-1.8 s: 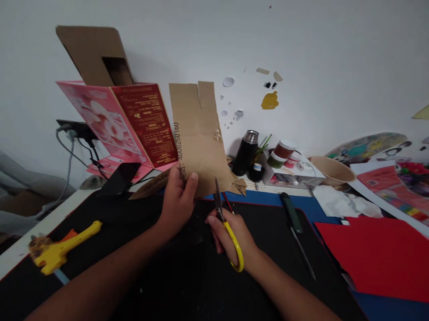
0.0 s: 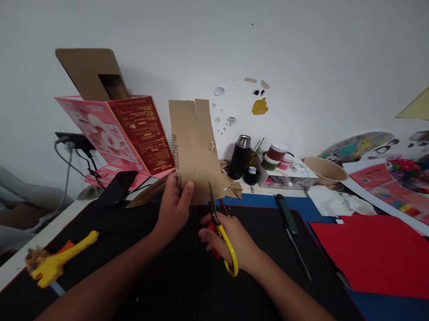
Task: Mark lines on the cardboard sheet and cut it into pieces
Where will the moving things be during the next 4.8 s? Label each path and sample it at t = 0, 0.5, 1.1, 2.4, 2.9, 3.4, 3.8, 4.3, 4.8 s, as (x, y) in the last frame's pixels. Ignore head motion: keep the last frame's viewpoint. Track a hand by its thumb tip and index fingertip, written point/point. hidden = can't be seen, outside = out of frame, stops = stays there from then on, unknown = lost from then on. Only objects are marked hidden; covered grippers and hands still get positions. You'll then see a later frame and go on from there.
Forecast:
brown cardboard sheet: (195, 152) (194, 155) (194, 155) (188, 158) stops
left hand: (192, 180)/(190, 177) (192, 182)/(190, 177) (192, 182)/(190, 177) (186, 170)/(192, 171) stops
right hand: (196, 234)/(201, 225) (201, 221)/(207, 233) (205, 220)/(208, 235) (198, 229)/(202, 230) (200, 226)/(203, 232) (201, 221)/(209, 235) stops

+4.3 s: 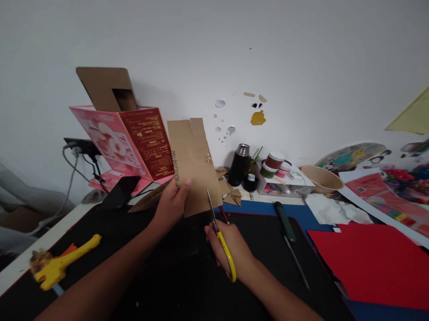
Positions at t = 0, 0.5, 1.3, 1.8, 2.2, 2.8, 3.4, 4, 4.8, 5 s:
right hand: (202, 228)/(208, 241) (201, 228)/(207, 241) (193, 248)/(201, 235) (193, 255)/(199, 230) (195, 240)/(200, 235) (197, 234)/(206, 242) (199, 231)/(203, 240) (198, 236)/(204, 243) (197, 237)/(206, 243) (199, 233)/(206, 243)

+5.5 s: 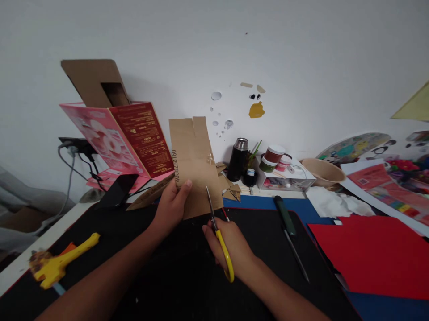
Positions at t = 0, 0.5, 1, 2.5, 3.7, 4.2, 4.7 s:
right hand: (201, 228)/(204, 235) (204, 226)/(204, 235) (196, 235)/(202, 233) (205, 225)/(206, 235) (198, 234)/(204, 232) (200, 228)/(207, 237) (206, 225)/(204, 234)

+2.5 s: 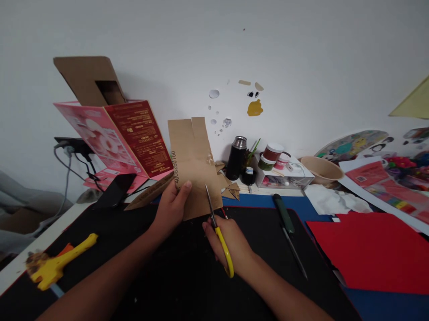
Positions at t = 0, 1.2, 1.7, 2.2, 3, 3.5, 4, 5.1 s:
right hand: (203, 224)/(204, 234) (196, 233)/(203, 231) (199, 228)/(206, 236) (204, 224)/(203, 233) (205, 223)/(204, 234) (202, 225)/(204, 236) (196, 232)/(202, 233) (203, 223)/(203, 235)

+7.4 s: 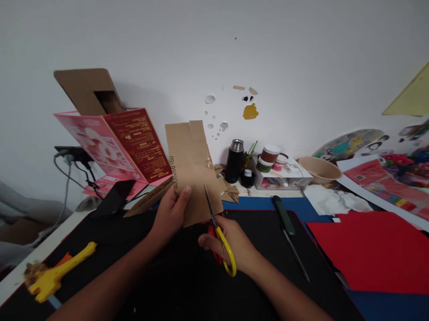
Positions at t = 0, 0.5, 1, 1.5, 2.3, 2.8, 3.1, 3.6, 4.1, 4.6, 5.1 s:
brown cardboard sheet: (192, 172) (193, 175) (173, 165) (175, 163) (198, 180) (201, 183) (199, 180) (157, 158) (159, 158) (162, 158) (187, 168)
scissors with yellow and red handles: (217, 228) (217, 229) (212, 233) (224, 222) (232, 215) (234, 213) (231, 214) (212, 235) (209, 237) (209, 237) (214, 232)
left hand: (192, 186)/(193, 185) (193, 186)/(194, 186) (174, 177)/(178, 178) (170, 171)/(171, 172) (195, 185)/(194, 190) (196, 187)/(197, 193) (194, 185)/(193, 189) (164, 169)/(166, 168) (165, 167)/(165, 167) (166, 167)/(162, 169) (188, 180)/(186, 181)
right hand: (192, 241)/(200, 229) (194, 240)/(200, 227) (194, 240)/(194, 235) (205, 218)/(206, 217) (213, 209)/(218, 211) (215, 207)/(219, 208) (214, 208)/(217, 212) (195, 238)/(194, 239) (192, 249)/(192, 245) (194, 248)/(192, 243) (197, 239)/(194, 234)

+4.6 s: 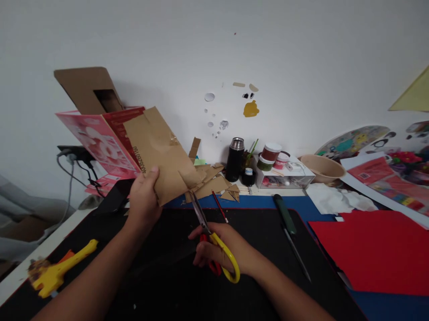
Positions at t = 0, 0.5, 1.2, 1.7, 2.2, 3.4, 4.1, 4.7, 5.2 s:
brown cardboard sheet: (161, 156) (186, 166) (192, 172) (193, 174) (194, 174) (194, 175) (193, 175) (196, 176) (196, 178)
scissors with yellow and red handles: (208, 235) (213, 230) (215, 227) (216, 226) (217, 227) stops
left hand: (164, 164)/(160, 167) (186, 177)/(185, 179) (193, 182)/(194, 185) (193, 183)/(193, 186) (194, 184)/(195, 185) (193, 186)/(194, 184) (193, 184)/(194, 185) (196, 187)/(197, 186) (196, 189)/(197, 186)
right hand: (192, 246)/(191, 241) (195, 236)/(193, 232) (194, 231)/(195, 229) (195, 229)/(197, 230) (197, 228)/(199, 231) (198, 225)/(203, 238) (194, 237)/(201, 228) (198, 226)/(207, 235) (199, 224)/(211, 239)

